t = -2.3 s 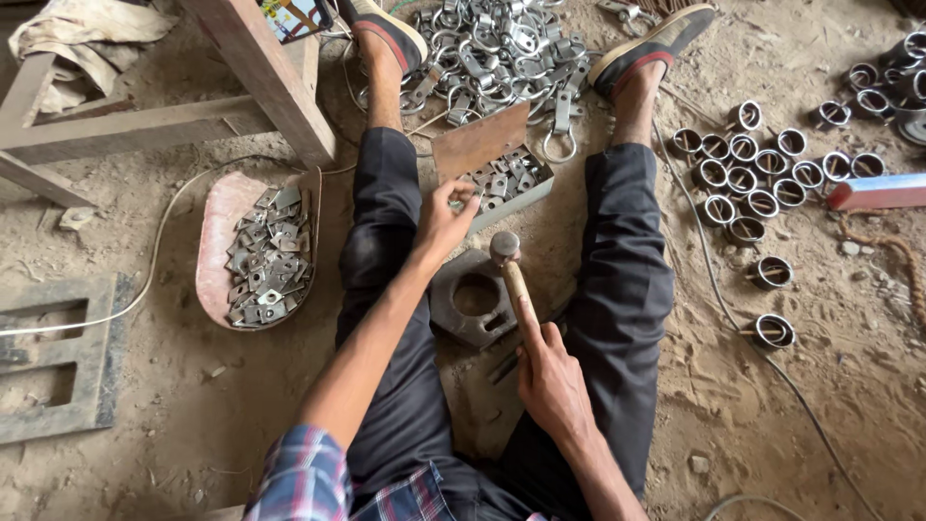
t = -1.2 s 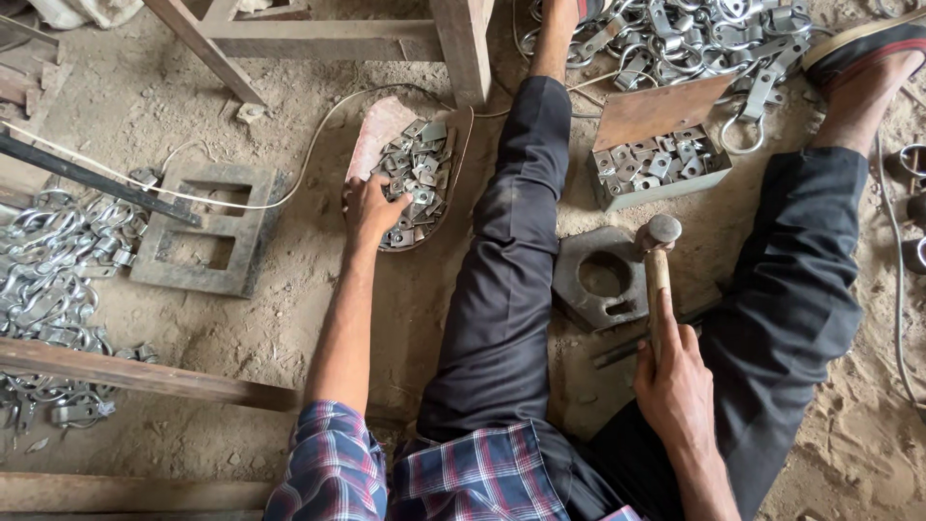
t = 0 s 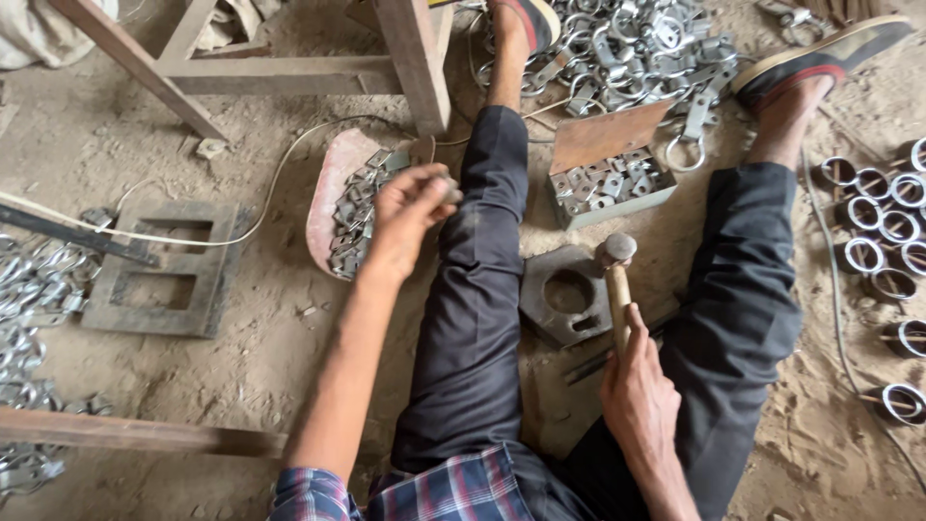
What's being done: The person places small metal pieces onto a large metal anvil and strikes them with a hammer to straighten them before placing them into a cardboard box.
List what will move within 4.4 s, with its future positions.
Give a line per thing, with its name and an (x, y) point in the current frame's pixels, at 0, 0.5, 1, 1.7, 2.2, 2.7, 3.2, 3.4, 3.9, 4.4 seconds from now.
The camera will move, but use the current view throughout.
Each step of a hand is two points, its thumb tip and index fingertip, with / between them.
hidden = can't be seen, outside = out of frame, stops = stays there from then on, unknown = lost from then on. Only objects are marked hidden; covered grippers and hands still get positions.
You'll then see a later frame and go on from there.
hammer with wooden handle: (618, 282) (619, 278) (655, 274) (657, 285) (671, 297) (629, 272) (605, 275) (674, 311) (598, 279) (609, 284)
small metal plate with a hole: (450, 192) (566, 240) (586, 264) (586, 264) (586, 264) (586, 264) (586, 264) (586, 264) hidden hidden
left hand: (442, 191)/(443, 173) (576, 251)/(576, 219) (584, 277)/(587, 232) (563, 269)/(586, 236) (535, 243)/(556, 211) (530, 239)/(554, 207) (529, 238)/(551, 205) (531, 235)/(547, 202) (529, 240)/(549, 206) (531, 249)/(554, 216)
right hand: (612, 355)/(637, 307) (611, 346)/(639, 296) (629, 337)/(666, 298) (632, 345)/(668, 308) (633, 350)/(678, 327) (620, 341)/(638, 294) (604, 344)/(631, 296) (623, 353)/(663, 329) (597, 345)/(609, 289) (604, 347)/(629, 297)

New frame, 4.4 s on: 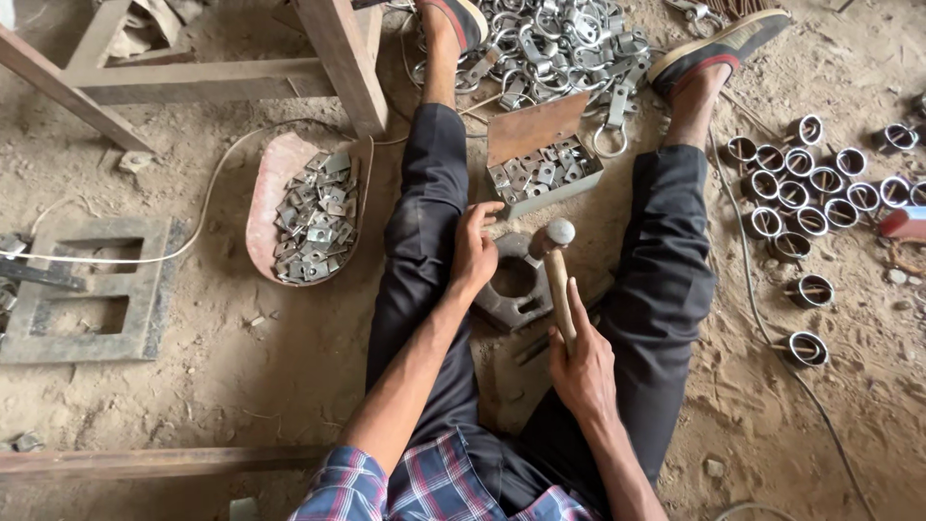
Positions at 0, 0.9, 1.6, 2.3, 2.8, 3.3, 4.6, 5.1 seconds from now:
hammer with wooden handle: (556, 268) (547, 265) (553, 268) (558, 268) (554, 268) (551, 263) (543, 251) (542, 249)
small metal plate with a hole: hidden hidden hidden hidden hidden (505, 222) (481, 197) (471, 196)
left hand: (480, 239)/(500, 205) (478, 234)/(495, 202) (540, 271)/(541, 225) (543, 269)/(540, 227) (541, 268)/(537, 226) (518, 226)/(507, 211) (490, 204)/(477, 198) (478, 202)/(470, 196)
right hand: (555, 328)/(575, 278) (547, 326)/(558, 271) (553, 333)/(563, 274) (556, 334)/(569, 274) (556, 331)/(567, 278) (554, 326)/(566, 272) (545, 308)/(555, 260) (543, 309)/(555, 264)

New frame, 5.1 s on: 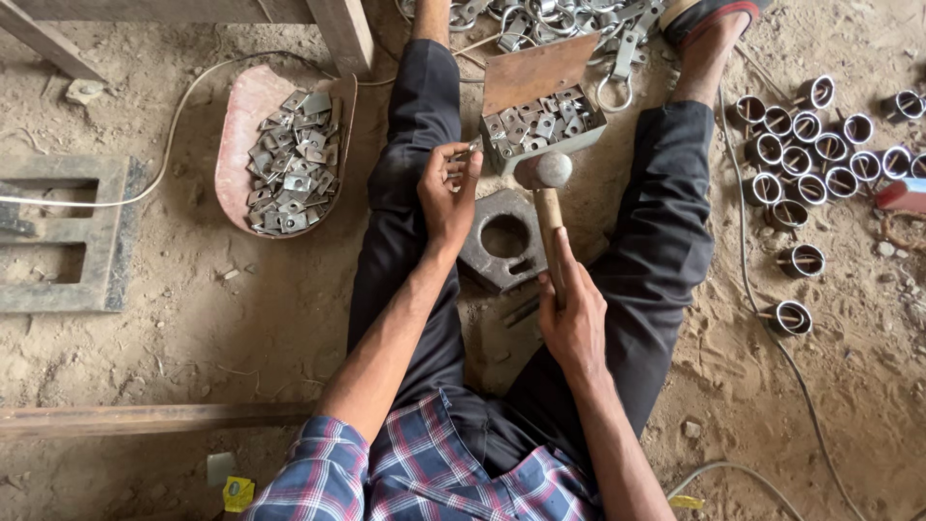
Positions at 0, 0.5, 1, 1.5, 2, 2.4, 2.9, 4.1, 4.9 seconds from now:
hammer with wooden handle: (548, 210) (555, 213) (557, 214) (558, 216) (564, 211) (531, 212) (534, 214) (511, 214) (521, 202)
small metal plate with a hole: (472, 148) (500, 180) (511, 194) stops
left hand: (479, 155)/(469, 149) (507, 176)/(492, 169) (518, 209)/(507, 186) (521, 213)/(507, 177) (466, 178)/(479, 144) (467, 186)/(478, 149) (517, 215)/(507, 178) (477, 162)/(483, 152) (456, 158)/(461, 140)
right hand: (546, 274)/(562, 226) (551, 278)/(566, 230) (555, 283)/(571, 232) (557, 285)/(573, 233) (557, 276)/(573, 227) (543, 278)/(549, 224) (542, 284)/(548, 229) (525, 282)/(527, 230) (528, 270)/(534, 217)

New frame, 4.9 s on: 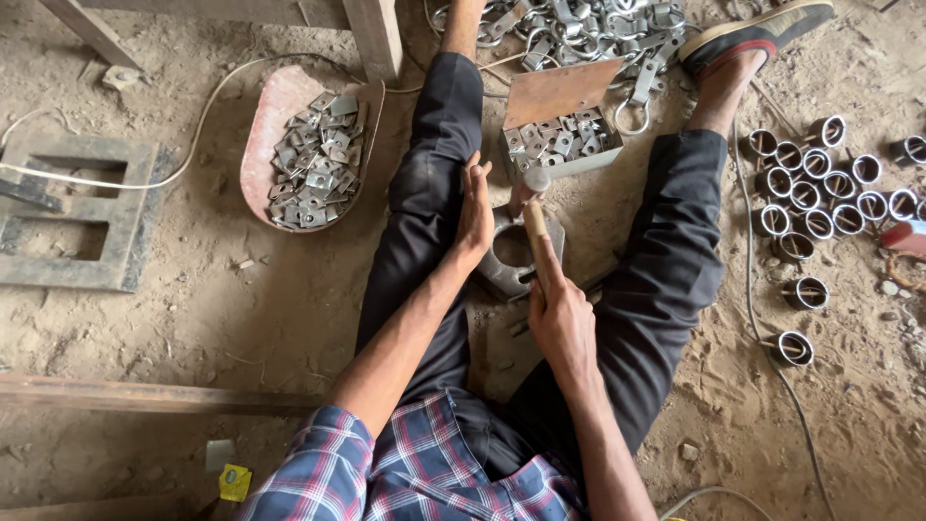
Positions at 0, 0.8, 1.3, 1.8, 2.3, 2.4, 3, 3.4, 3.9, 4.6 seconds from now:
hammer with wooden handle: (534, 217) (578, 221) (541, 219) (546, 222) (549, 222) (547, 223) (559, 215) (604, 222) (524, 222) (565, 215)
left hand: (471, 169)/(474, 151) (470, 170)/(475, 153) (514, 211)/(497, 164) (522, 229)/(511, 198) (519, 216)/(510, 192) (519, 218)/(511, 193) (519, 205)/(509, 165) (449, 163)/(439, 132) (477, 171)/(476, 143) (490, 200)/(495, 162)
right hand: (536, 284)/(546, 233) (550, 280)/(582, 245) (542, 282)/(557, 234) (544, 289)/(561, 240) (546, 289)/(563, 240) (546, 289)/(563, 240) (553, 281)/(571, 242) (561, 282)/(599, 250) (531, 288)/(539, 236) (551, 279)/(576, 241)

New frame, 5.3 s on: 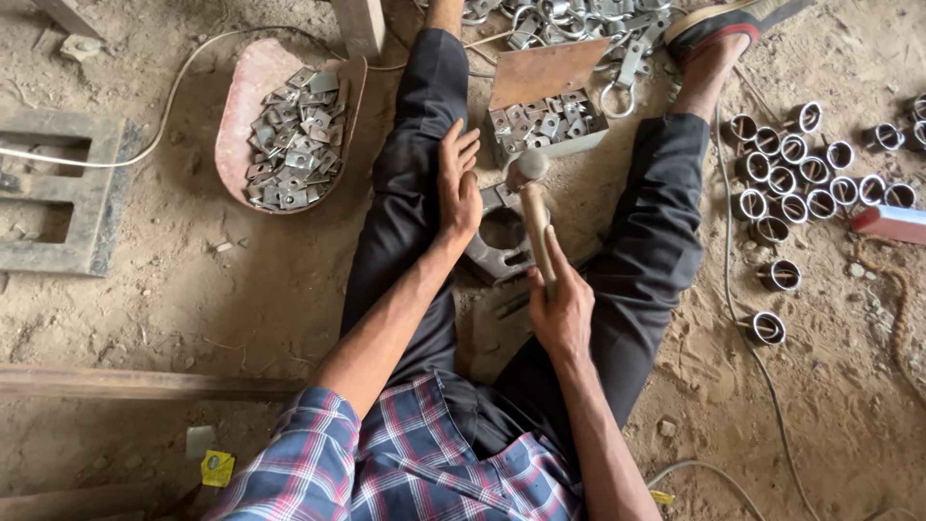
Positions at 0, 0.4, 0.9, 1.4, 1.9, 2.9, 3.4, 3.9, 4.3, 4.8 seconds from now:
hammer with wooden handle: (534, 204) (528, 208) (539, 199) (538, 211) (527, 220) (551, 219) (547, 219) (537, 218) stops
small metal plate with a hole: hidden hidden (504, 192) (499, 152) (553, 115) hidden hidden hidden hidden hidden
small metal plate with a hole: hidden hidden hidden hidden hidden hidden hidden (292, 122) (498, 152) (508, 171)
left hand: (467, 164)/(460, 123) (468, 155)/(475, 135) (510, 202)/(499, 160) (511, 158)/(491, 134) (557, 131)/(562, 104) (524, 115)/(538, 105) (317, 146)/(293, 131) (307, 120)/(298, 118) (491, 154)/(490, 156) (507, 173)/(504, 187)
right hand: (534, 269)/(556, 225) (531, 270)/(548, 223) (538, 265)/(557, 223) (542, 278)/(556, 231) (531, 285)/(542, 233) (549, 287)/(561, 236) (547, 285)/(562, 235) (538, 285)/(550, 236) (533, 283)/(546, 233) (534, 275)/(549, 226)

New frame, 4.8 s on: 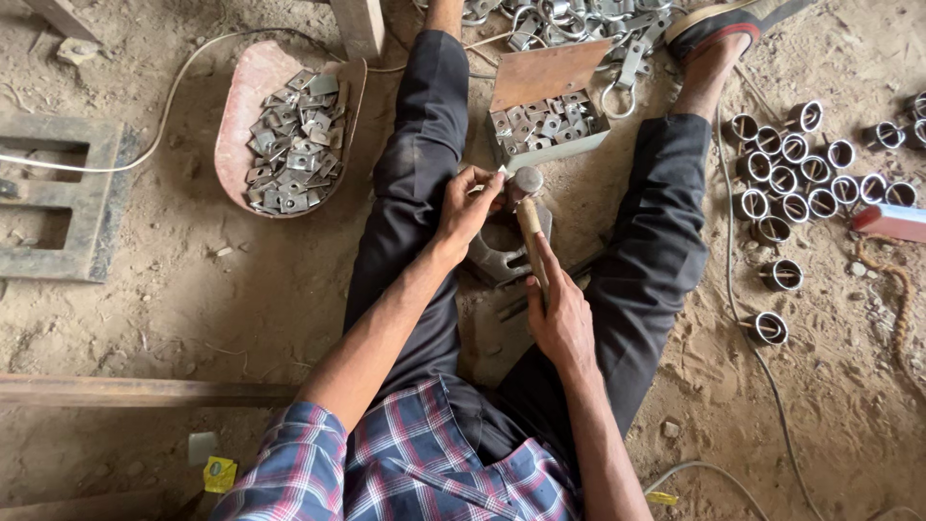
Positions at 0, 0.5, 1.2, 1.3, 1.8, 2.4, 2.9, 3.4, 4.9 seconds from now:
hammer with wooden handle: (528, 216) (528, 216) (532, 215) (532, 215) (531, 218) (531, 219) (531, 218) (533, 217) (556, 202)
small metal plate with a hole: (501, 174) (501, 179) (504, 173) (504, 173) (499, 177) (494, 180) (494, 190) hidden (495, 202)
left hand: (499, 175)/(497, 189) (505, 184)/(503, 188) (511, 186)/(499, 163) (511, 187)/(501, 162) (505, 182)/(500, 167) (498, 182)/(495, 171) (497, 198)/(495, 181) (494, 208)/(493, 183) (460, 172)/(450, 135)
right hand: (529, 279)/(542, 230) (531, 277)/(542, 230) (534, 278)/(548, 231) (534, 278)/(547, 232) (534, 279)/(547, 231) (534, 280)/(547, 231) (534, 279)/(548, 230) (536, 277)/(556, 226) (545, 267)/(560, 233)

